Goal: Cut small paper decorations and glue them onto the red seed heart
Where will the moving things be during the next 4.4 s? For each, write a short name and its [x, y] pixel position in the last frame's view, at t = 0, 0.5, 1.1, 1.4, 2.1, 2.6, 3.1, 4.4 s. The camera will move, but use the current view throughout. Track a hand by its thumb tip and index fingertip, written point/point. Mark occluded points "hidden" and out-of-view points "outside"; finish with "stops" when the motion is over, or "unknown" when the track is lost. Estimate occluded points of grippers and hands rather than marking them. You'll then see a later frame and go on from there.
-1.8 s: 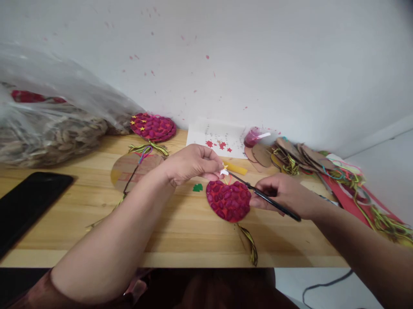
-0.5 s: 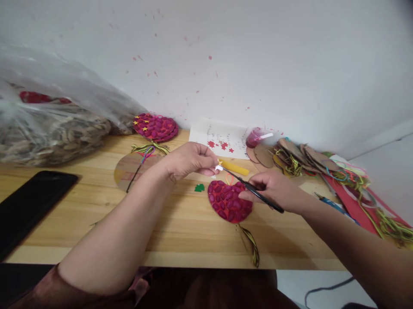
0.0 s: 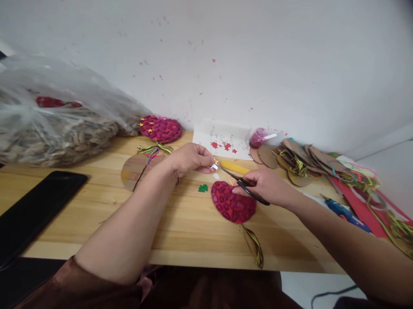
black scissors: [241, 183] [255, 159] [263, 156] [265, 157] [259, 159] [254, 161] [254, 160] [260, 156]
small paper star cutout: [215, 167] [224, 157] [247, 166] [247, 166] [241, 166] [235, 170] [237, 170] [241, 163]
left hand: [218, 164]/[214, 163] [228, 155]/[222, 157] [235, 172]/[250, 169] [237, 169]/[245, 167] [238, 164]/[241, 159] [231, 169]/[239, 161] [235, 169]/[242, 162] [233, 162]/[230, 155]
right hand: [233, 191]/[249, 194] [241, 168]/[246, 174] [254, 162]/[250, 175] [251, 164]/[250, 174] [243, 168]/[247, 173] [240, 168]/[242, 168] [241, 168]/[241, 167] [246, 163]/[246, 163]

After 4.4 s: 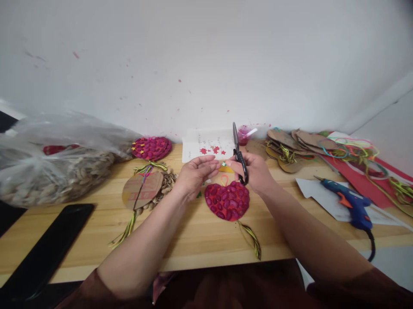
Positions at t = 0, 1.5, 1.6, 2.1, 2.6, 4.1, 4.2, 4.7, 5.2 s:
black scissors: [238, 154] [232, 161] [231, 162] [229, 164] [228, 163] [229, 164] [228, 165] [214, 180] [212, 181]
small paper star cutout: [223, 164] [217, 171] [215, 172] [215, 175] [214, 173] [216, 175] [216, 176] [192, 156] [189, 156]
left hand: [215, 165]/[213, 159] [217, 172]/[215, 173] [218, 175]/[215, 176] [217, 177]/[213, 178] [214, 174]/[211, 177] [214, 173]/[213, 177] [216, 176]/[214, 179] [189, 155]/[189, 161] [190, 155]/[189, 162]
right hand: [226, 164]/[228, 163] [218, 171]/[222, 172] [217, 172]/[221, 174] [215, 174]/[220, 177] [216, 173]/[221, 178] [215, 176]/[222, 176] [214, 176]/[222, 176] [206, 188]/[221, 198] [202, 193]/[220, 198]

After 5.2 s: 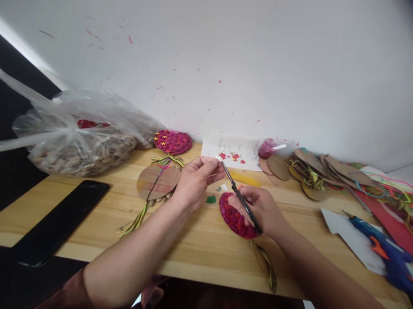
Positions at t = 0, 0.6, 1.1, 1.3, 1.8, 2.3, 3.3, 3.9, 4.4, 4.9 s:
black scissors: [237, 191] [237, 192] [237, 192] [237, 191] [237, 191] [237, 192] [236, 191] [236, 191] [235, 192] [249, 181]
small paper star cutout: [219, 160] [220, 160] [220, 160] [220, 160] [220, 161] [220, 161] [220, 161] [220, 161] [220, 162] [228, 170]
left hand: [221, 159]/[216, 166] [221, 160]/[217, 166] [221, 160]/[217, 167] [221, 161]/[218, 167] [221, 160]/[218, 167] [221, 159]/[218, 168] [222, 160]/[218, 168] [222, 160]/[218, 168] [221, 160]/[217, 167] [229, 171]/[224, 174]
right hand: [225, 202]/[242, 212] [227, 200]/[238, 211] [227, 199]/[237, 210] [228, 199]/[237, 211] [226, 200]/[240, 214] [224, 200]/[235, 212] [227, 198]/[235, 212] [226, 198]/[237, 213] [225, 197]/[236, 213] [234, 191]/[240, 196]

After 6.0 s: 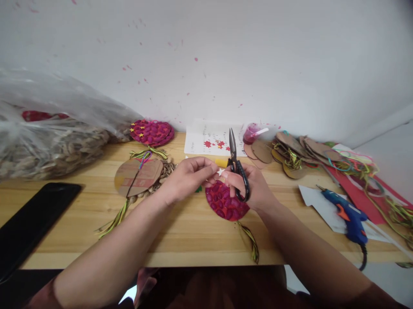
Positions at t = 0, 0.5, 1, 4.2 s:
black scissors: [236, 165] [236, 165] [229, 170] hidden
small paper star cutout: [220, 172] [221, 170] [210, 158] [199, 148]
left hand: [221, 168]/[217, 174] [224, 174]/[219, 174] [212, 158]/[206, 162] [202, 147]/[199, 153]
right hand: [221, 174]/[223, 178] [220, 174]/[224, 178] [220, 177]/[224, 189] unknown

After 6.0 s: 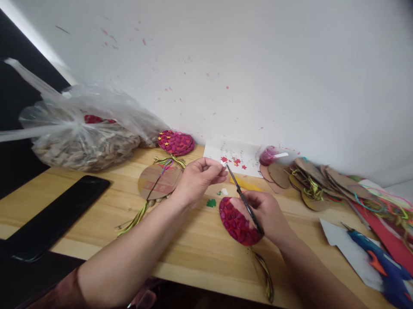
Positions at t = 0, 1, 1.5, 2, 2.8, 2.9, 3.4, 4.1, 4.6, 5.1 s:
black scissors: [241, 194] [251, 188] [252, 187] [243, 195] [244, 196] [244, 196] [244, 197] [243, 196] [251, 188] [249, 189]
small paper star cutout: [224, 165] [237, 195] [237, 191] [226, 168] [225, 169] [225, 169] [225, 169] [225, 168] [232, 182] [235, 199]
left hand: [227, 165]/[221, 169] [236, 199]/[232, 198] [239, 192]/[234, 193] [228, 166]/[221, 170] [227, 167]/[221, 171] [227, 167]/[221, 171] [227, 167]/[221, 170] [227, 167]/[220, 170] [234, 184]/[228, 186] [232, 204]/[233, 202]
right hand: [232, 200]/[240, 210] [239, 199]/[239, 200] [239, 195]/[241, 199] [234, 204]/[247, 214] [236, 205]/[245, 215] [235, 205]/[246, 215] [235, 204]/[248, 216] [235, 207]/[244, 216] [238, 198]/[245, 204] [236, 202]/[239, 203]

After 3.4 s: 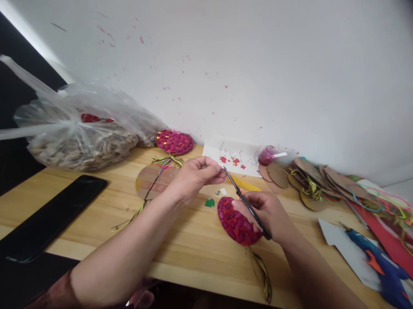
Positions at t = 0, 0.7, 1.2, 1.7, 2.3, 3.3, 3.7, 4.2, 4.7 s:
black scissors: [242, 197] [242, 196] [249, 187] [247, 189] [249, 187] [245, 198] stops
small paper star cutout: [223, 168] [223, 168] [230, 181] [234, 199] [235, 193] [223, 169] stops
left hand: [226, 167]/[219, 170] [226, 167]/[218, 170] [232, 184]/[226, 185] [230, 204]/[231, 202] [237, 194]/[233, 195] [226, 167]/[220, 170] stops
right hand: [233, 204]/[246, 216] [233, 207]/[242, 216] [236, 198]/[243, 204] [235, 202]/[238, 203] [236, 198]/[239, 201] [238, 206]/[247, 216] [238, 206]/[244, 215] [236, 206]/[246, 216] [237, 206]/[249, 217]

